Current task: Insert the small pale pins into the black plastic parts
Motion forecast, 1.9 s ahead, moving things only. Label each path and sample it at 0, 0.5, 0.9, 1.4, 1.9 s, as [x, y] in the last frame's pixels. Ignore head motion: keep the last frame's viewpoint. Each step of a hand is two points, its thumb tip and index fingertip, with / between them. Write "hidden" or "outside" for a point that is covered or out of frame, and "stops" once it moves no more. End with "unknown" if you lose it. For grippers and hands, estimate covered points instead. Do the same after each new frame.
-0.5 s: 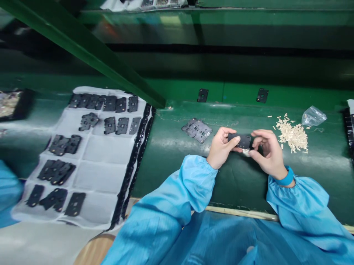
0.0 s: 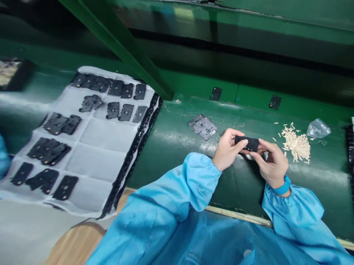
black plastic plate: [247, 144] [248, 146] [246, 144] [261, 87] [261, 87]
left hand: [252, 141]/[240, 137] [250, 145]/[245, 140] [249, 146]/[249, 141] [238, 127]/[239, 128] [210, 131]/[210, 125]
right hand: [251, 153]/[258, 140] [259, 146]/[257, 143] [254, 147]/[255, 150] [253, 140]/[251, 138] [257, 141]/[252, 140]

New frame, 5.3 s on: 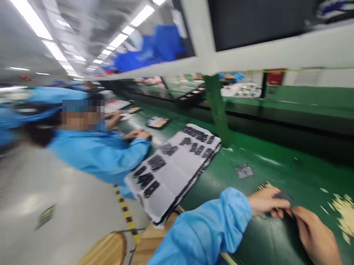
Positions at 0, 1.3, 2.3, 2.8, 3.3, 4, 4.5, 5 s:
black plastic plate: [282, 198] [280, 193] stops
left hand: [296, 211]/[290, 206] [286, 201]/[282, 192] [288, 201]/[283, 196] [287, 202]/[282, 197] [288, 200]/[283, 194] [285, 203]/[284, 194] [290, 201]/[280, 194] [290, 204]/[281, 195]
right hand: [298, 217]/[293, 212] [291, 204]/[291, 209] [292, 203]/[291, 208] [290, 207]/[291, 211] [294, 205]/[295, 208] [296, 205]/[297, 208] [297, 206]/[299, 202] [296, 206]/[293, 208]

